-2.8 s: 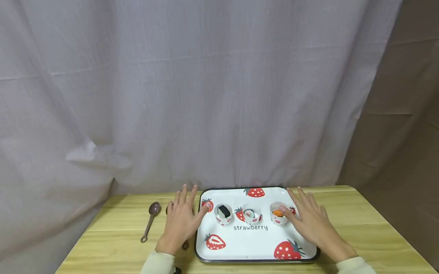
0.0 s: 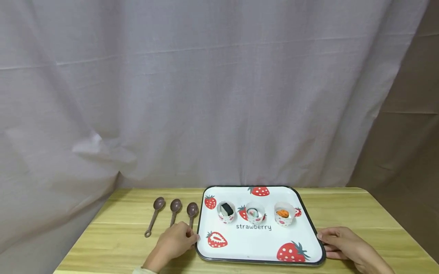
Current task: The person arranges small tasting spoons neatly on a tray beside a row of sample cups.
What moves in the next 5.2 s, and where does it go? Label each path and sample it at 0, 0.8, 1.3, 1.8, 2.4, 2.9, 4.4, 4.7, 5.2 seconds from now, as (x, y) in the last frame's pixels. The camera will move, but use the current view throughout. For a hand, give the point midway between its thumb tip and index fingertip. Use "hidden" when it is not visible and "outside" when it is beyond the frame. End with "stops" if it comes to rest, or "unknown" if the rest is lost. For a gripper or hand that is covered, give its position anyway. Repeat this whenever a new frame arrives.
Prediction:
brown tasting spoon: (191, 218) (191, 218) (191, 220) (193, 220) (191, 217) (186, 211) (201, 203) (203, 208) (209, 208)
left hand: (204, 240) (194, 235) (198, 241) (197, 241) (196, 233) (194, 227) (208, 224) (211, 227) (215, 226)

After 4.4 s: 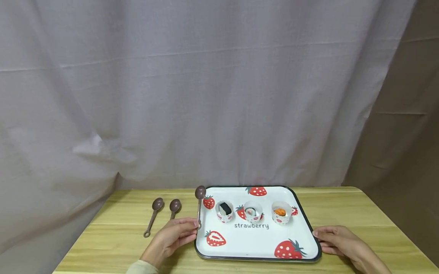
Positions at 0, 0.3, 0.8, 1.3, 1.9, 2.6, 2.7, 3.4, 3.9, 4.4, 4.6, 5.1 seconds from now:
brown tasting spoon: (200, 202) (202, 206) (208, 207) (210, 209) stops
left hand: (207, 223) (210, 226) (214, 225) (215, 228) (217, 227) (216, 228) (216, 228) (216, 221) (206, 213) (199, 217) (199, 219) (212, 224)

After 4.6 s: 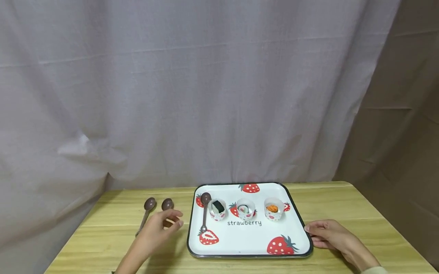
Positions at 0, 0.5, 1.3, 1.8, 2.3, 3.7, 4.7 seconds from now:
brown tasting spoon: (205, 209) (205, 209) (207, 207) (204, 200) (216, 197) (231, 208) (232, 210)
left hand: (191, 218) (205, 223) (212, 227) (210, 217) (223, 215) (240, 225) (239, 230)

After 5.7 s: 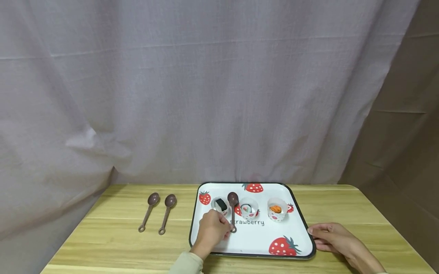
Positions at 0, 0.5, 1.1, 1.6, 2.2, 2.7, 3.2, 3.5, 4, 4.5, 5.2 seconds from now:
brown tasting spoon: (167, 211) (167, 211) (167, 211) (167, 211) (167, 211) (169, 210) (171, 211) (168, 211) (180, 213) (179, 213) (189, 199)
left hand: (238, 227) (227, 220) (196, 212) (178, 215) (171, 224) (171, 224) (172, 227) (172, 228) (174, 228) (178, 226) (192, 218)

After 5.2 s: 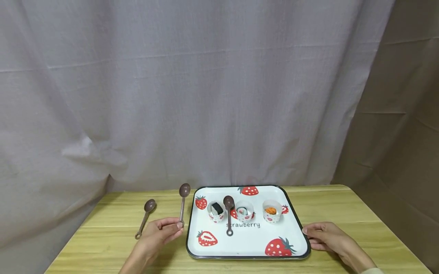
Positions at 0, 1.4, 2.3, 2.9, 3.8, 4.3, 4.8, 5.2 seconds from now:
brown tasting spoon: (183, 200) (216, 194) (238, 198) (251, 201) (258, 212) stops
left hand: (189, 222) (225, 217) (248, 218) (261, 221) (268, 229) (267, 232) (261, 235) (244, 230)

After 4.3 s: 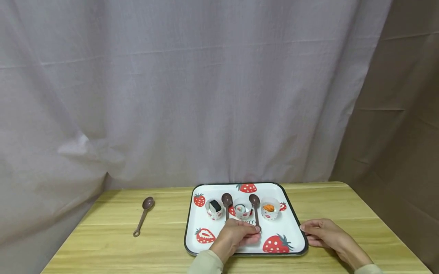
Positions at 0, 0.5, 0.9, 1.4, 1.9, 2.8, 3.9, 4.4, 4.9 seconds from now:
brown tasting spoon: (145, 213) (145, 213) (145, 213) (145, 213) (145, 213) (145, 213) (144, 211) (146, 204) (159, 200)
left hand: (265, 229) (259, 232) (242, 227) (215, 217) (175, 216) (148, 229) (149, 229) (153, 223) (167, 220)

